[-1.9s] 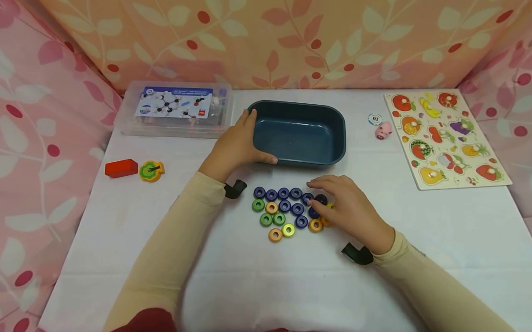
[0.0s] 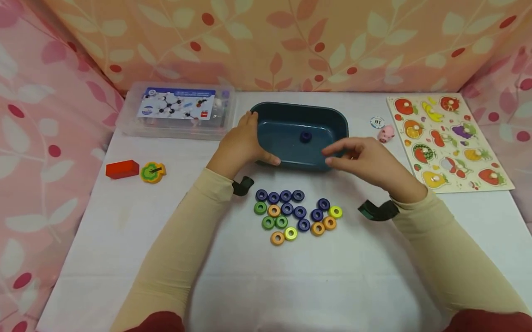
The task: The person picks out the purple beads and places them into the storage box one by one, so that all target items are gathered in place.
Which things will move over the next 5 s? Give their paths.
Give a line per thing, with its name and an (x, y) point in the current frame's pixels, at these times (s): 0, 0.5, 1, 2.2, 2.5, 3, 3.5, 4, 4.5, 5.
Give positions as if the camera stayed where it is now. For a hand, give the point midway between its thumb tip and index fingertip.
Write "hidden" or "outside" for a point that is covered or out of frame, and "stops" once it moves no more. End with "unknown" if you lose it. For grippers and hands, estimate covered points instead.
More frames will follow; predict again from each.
purple ring bead: (323, 204) (321, 202) (318, 193) (309, 140) stops
purple ring bead: (298, 196) (298, 196) (298, 196) (298, 196) (298, 196) (312, 145) (301, 147) stops
purple ring bead: (285, 196) (285, 196) (285, 196) (285, 196) (285, 196) (285, 196) (285, 196) (285, 196) (290, 197) (298, 136)
right hand: (323, 158) (316, 203) (315, 191) (302, 190) (295, 200) (307, 150) (302, 139) (293, 192) (286, 198) (295, 136)

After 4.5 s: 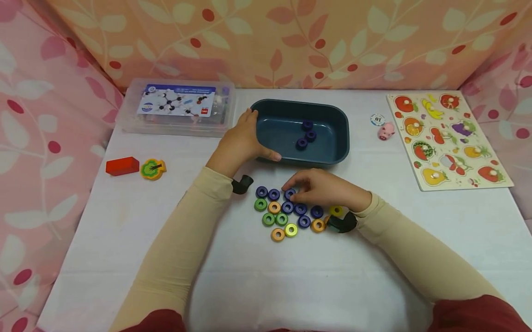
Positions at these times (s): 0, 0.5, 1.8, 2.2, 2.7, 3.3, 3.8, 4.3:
purple ring bead: (290, 194) (298, 133) stops
purple ring bead: (300, 209) (300, 209) (301, 201) (300, 176) (291, 144) stops
purple ring bead: (317, 212) (317, 212) (317, 212) (317, 212) (317, 212) (317, 212) (311, 203) (312, 154)
right hand: (287, 195) (295, 133) (295, 205) (296, 179) (287, 142) (311, 196) (305, 205) (308, 156)

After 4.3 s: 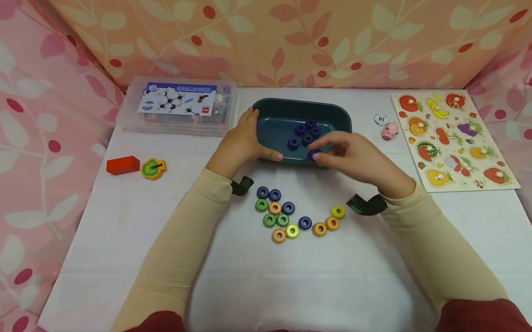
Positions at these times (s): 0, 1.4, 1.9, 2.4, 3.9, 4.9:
purple ring bead: (314, 155) (300, 144) stops
purple ring bead: (305, 222) (303, 219) (317, 139) (314, 140) (311, 146) (311, 146)
purple ring bead: (288, 208) (288, 208) (288, 208) (288, 208) (295, 158) (287, 143)
right hand: (310, 157) (299, 227) (311, 145) (308, 142) (295, 158) (279, 190)

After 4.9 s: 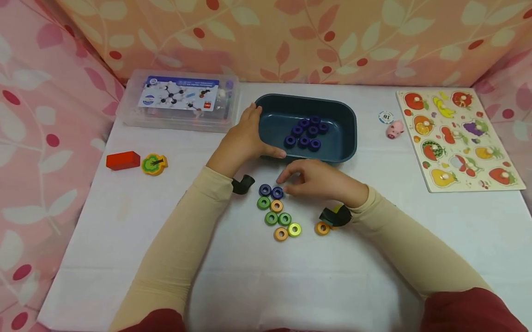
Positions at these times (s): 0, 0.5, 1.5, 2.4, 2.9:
purple ring bead: (278, 193) (280, 196) (281, 134) stops
purple ring bead: (265, 190) (265, 190) (265, 190) (263, 186) (280, 186)
right hand: (282, 189) (277, 198) (291, 123) (257, 189) (276, 188)

